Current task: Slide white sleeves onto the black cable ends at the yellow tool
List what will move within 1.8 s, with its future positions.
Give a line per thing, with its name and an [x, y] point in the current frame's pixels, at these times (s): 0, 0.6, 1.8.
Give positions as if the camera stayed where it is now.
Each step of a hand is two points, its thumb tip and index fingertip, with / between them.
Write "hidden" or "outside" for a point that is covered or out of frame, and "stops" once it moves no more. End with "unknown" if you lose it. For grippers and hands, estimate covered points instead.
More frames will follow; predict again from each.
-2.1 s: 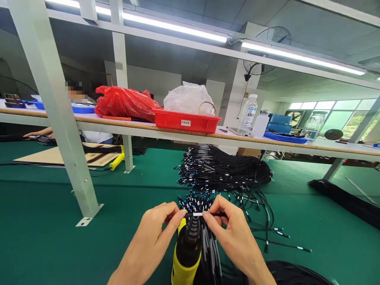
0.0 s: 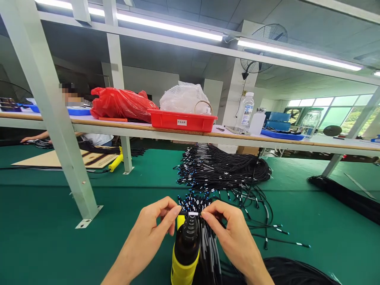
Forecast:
left hand: [181, 206]/[177, 224] [181, 211]/[183, 212] [180, 208]/[179, 217]

